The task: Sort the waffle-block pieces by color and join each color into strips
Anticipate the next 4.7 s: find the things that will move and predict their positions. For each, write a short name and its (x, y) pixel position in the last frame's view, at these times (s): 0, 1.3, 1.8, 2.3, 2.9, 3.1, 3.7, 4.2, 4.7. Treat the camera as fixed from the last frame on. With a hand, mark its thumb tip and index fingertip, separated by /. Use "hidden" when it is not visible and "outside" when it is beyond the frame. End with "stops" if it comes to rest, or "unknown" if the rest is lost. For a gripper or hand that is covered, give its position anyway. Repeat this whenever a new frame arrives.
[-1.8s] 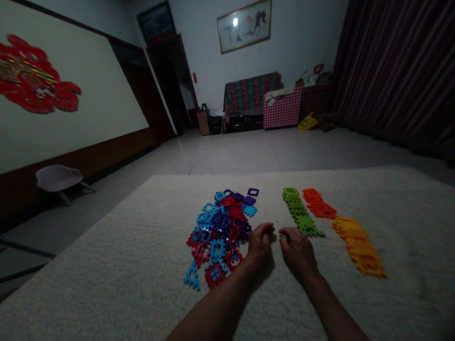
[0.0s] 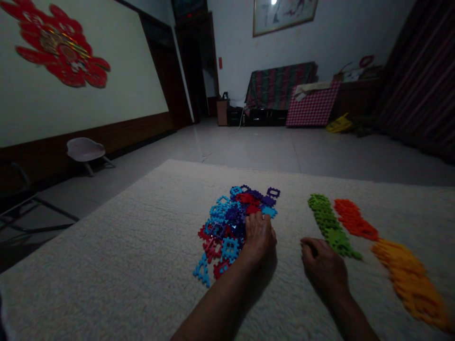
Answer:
red solid waffle square: hidden hidden (254, 194) (282, 206) (299, 214) (300, 217) (305, 221) (305, 223) (310, 225)
left hand: (267, 228)/(272, 220) (257, 203)/(249, 193) (248, 197)/(245, 181) (276, 213)/(274, 193) (295, 221)/(290, 200) (297, 224)/(291, 202) (303, 227)/(293, 203) (303, 228)/(297, 221) (252, 201)/(249, 198)

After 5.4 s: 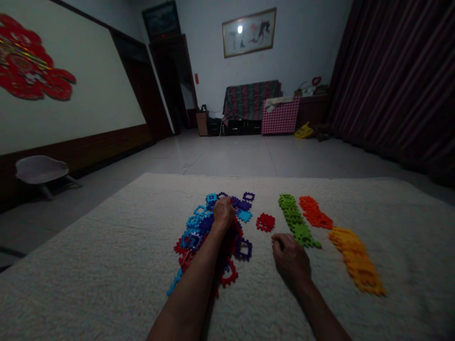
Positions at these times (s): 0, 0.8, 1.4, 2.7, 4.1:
red waffle piece: (231, 204) (259, 218) (259, 218) hidden hidden
red solid waffle square: hidden (236, 224) (240, 219) (260, 222) (260, 226)
left hand: (230, 203)/(233, 201) (231, 221)/(231, 219) (237, 214)/(239, 207) (252, 225)/(256, 224) (247, 211)/(250, 213)
right hand: (277, 240)/(272, 238) (278, 240)/(272, 238) (278, 240)/(272, 237) (263, 242)/(260, 227) (268, 237)/(267, 225)

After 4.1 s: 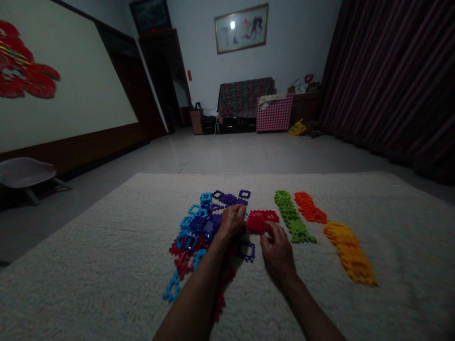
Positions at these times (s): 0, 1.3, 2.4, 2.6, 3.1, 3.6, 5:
red waffle square with round hole: (225, 272) (225, 272) (225, 272) (222, 269) (223, 258) (221, 258) (264, 239)
left hand: (243, 209)/(246, 210) (232, 226)/(238, 216) (220, 206)/(221, 198) (212, 215)/(217, 209) (216, 232)/(224, 226) stops
right hand: (264, 234)/(263, 222) (255, 243)/(246, 239) (241, 266)/(235, 248) (222, 275)/(224, 247) (226, 273)/(224, 254) (228, 270)/(224, 265) (259, 239)/(263, 232)

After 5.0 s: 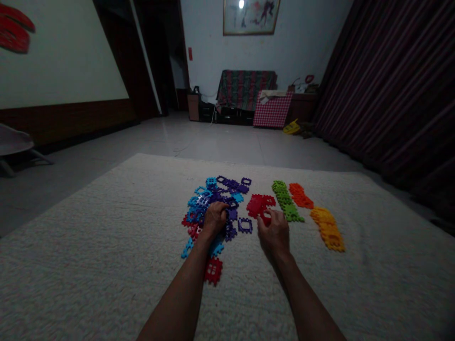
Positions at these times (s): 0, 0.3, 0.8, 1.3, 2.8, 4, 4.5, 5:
left hand: (221, 211)/(229, 207) (221, 211)/(229, 207) (222, 210)/(231, 205) (194, 210)/(199, 200) (219, 217)/(217, 220) (193, 215)/(192, 213) (192, 217)/(191, 209) unknown
right hand: (261, 217)/(264, 212) (260, 225)/(256, 222) (260, 223)/(256, 217) (253, 233)/(250, 226) (254, 231)/(251, 226) (252, 227)/(251, 221) (213, 241)/(208, 240) (206, 237)/(205, 230)

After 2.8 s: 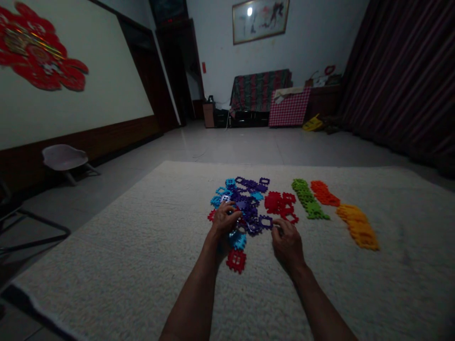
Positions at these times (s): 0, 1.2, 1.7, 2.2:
left hand: (240, 214)/(238, 217) (216, 213)/(215, 211) (215, 214)/(214, 207) unknown
right hand: (276, 228)/(272, 223) (273, 223)/(272, 218) (236, 234)/(232, 234) (229, 232)/(228, 225)

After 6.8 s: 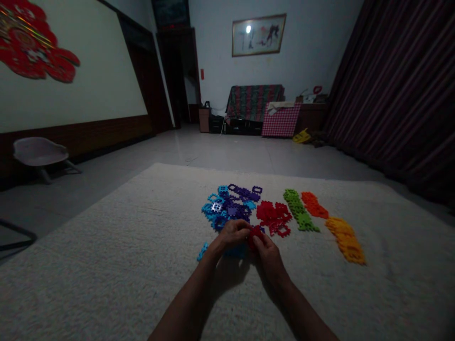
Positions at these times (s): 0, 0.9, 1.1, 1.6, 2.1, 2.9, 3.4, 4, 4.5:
red four-hole waffle square: (255, 236) (263, 232) (266, 231) (272, 230) stops
light blue solid waffle square: (250, 205) (250, 205) (250, 205) (250, 205) (250, 205) (250, 205) (248, 208) (245, 212) (248, 214)
heap of blue and purple waffle pieces: (228, 210) (227, 216) (225, 217) (220, 219) (219, 222) (214, 216) (213, 215) (220, 215) (220, 216)
left hand: (248, 230)/(251, 232) (242, 229)/(240, 222) (251, 223)/(252, 220) (238, 219)/(238, 218) (261, 243)/(261, 236) (244, 208)/(245, 204) (261, 193)/(263, 190) (241, 199)/(243, 198) (247, 207)/(248, 208)
right hand: (253, 234)/(251, 233) (263, 230)/(262, 227) (266, 229)/(264, 230) (272, 227)/(269, 228) (275, 226)/(272, 226) (275, 225)/(271, 228) (278, 226)/(272, 227) (275, 225)/(271, 226) (273, 224)/(270, 226)

